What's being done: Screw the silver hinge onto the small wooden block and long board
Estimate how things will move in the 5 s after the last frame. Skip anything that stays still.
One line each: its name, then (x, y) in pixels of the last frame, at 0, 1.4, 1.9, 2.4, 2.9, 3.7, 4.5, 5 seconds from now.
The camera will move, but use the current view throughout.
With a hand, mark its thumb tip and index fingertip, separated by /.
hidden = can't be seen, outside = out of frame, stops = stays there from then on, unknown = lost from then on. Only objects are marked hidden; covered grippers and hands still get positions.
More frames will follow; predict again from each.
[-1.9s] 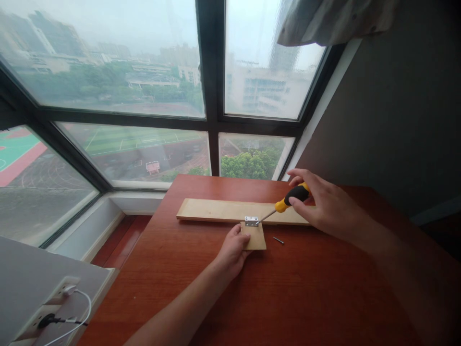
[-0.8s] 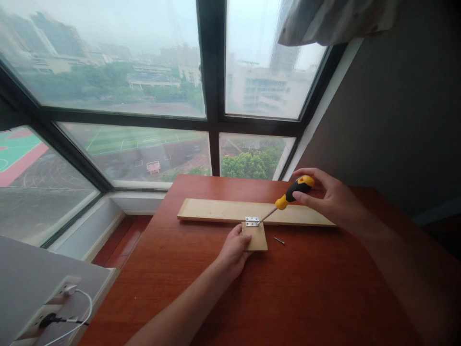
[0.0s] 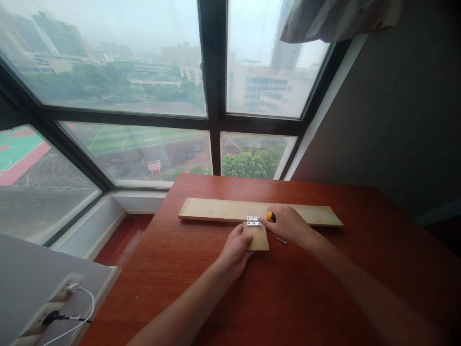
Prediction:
yellow and black screwdriver: (272, 217) (273, 217) (283, 229) (290, 222) (287, 225) (288, 193) (269, 193) (274, 194)
long silver screw: (260, 222) hidden hidden (280, 236) stops
left hand: (256, 238)/(254, 225) (256, 239)/(254, 224) (257, 238)/(255, 225) (256, 239)/(255, 225) (256, 239)/(254, 226) (248, 232)/(245, 236) (241, 220)/(242, 202) (242, 219)/(239, 205)
right hand: (261, 218)/(271, 223) (271, 221)/(273, 224) (283, 236)/(285, 238) (286, 226)/(289, 230) (284, 228)/(283, 227) (283, 172)/(283, 180) (267, 173)/(267, 180) (272, 175)/(272, 182)

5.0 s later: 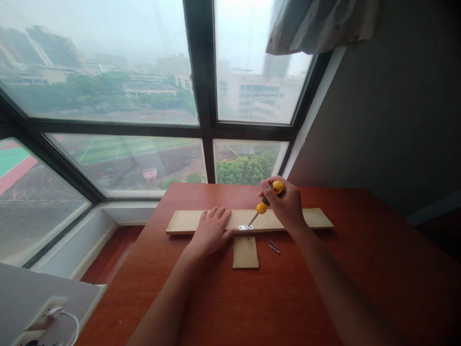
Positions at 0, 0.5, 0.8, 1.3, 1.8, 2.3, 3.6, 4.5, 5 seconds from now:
yellow and black screwdriver: (265, 203) (259, 202) (258, 203) (259, 198) (259, 198) (247, 201) stops
right hand: (262, 184)/(263, 190) (258, 181)/(259, 188) (255, 182)/(257, 188) (258, 175)/(261, 182) (260, 174)/(263, 182) (239, 184)/(246, 178) (242, 185)/(260, 189) (249, 192)/(239, 182) (249, 193)/(242, 181)

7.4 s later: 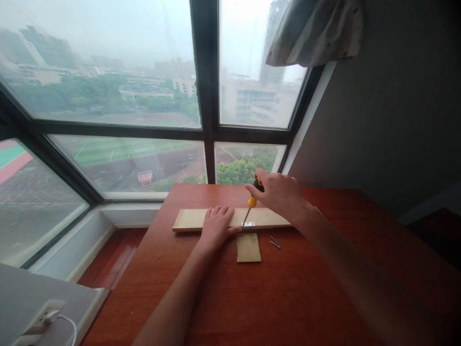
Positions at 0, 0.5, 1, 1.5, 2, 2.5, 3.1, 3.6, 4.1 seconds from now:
right hand: (250, 185)/(257, 182) (249, 185)/(256, 183) (249, 187)/(256, 184) (262, 193)/(252, 179) (252, 191)/(244, 176) (257, 195)/(247, 184) (261, 188)/(265, 189) (251, 197)/(249, 188) (263, 196)/(257, 187)

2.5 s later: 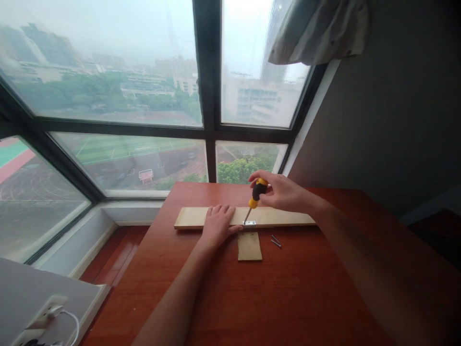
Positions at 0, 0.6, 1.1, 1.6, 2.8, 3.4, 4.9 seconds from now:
yellow and black screwdriver: (254, 201) (263, 199) (253, 203) (258, 201) (267, 201) stops
right hand: (259, 194)/(249, 183) (263, 186)/(267, 188) (253, 196)/(251, 187) (265, 194)/(258, 186) (267, 187)/(274, 188) (266, 190)/(261, 181) (267, 187)/(268, 181)

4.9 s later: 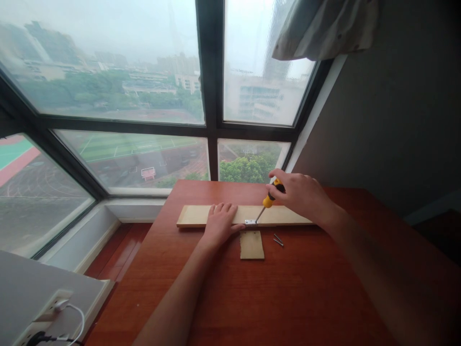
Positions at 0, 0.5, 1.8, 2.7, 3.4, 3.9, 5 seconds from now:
right hand: (270, 185)/(271, 180) (270, 184)/(271, 180) (274, 192)/(267, 181) (268, 184)/(273, 180) (272, 192)/(266, 178) (270, 190)/(266, 178) (271, 187)/(263, 175)

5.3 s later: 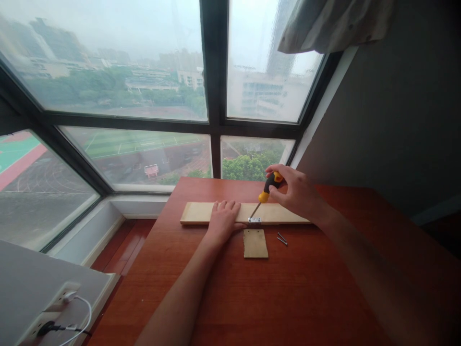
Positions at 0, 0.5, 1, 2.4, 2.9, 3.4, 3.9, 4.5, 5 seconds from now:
right hand: (273, 186)/(266, 174) (272, 187)/(264, 174) (263, 184)/(264, 179) (264, 186)/(258, 179) (265, 188)/(259, 180) (265, 189)/(258, 176) (265, 191)/(257, 178) (255, 188)/(259, 181) (258, 188)/(258, 176)

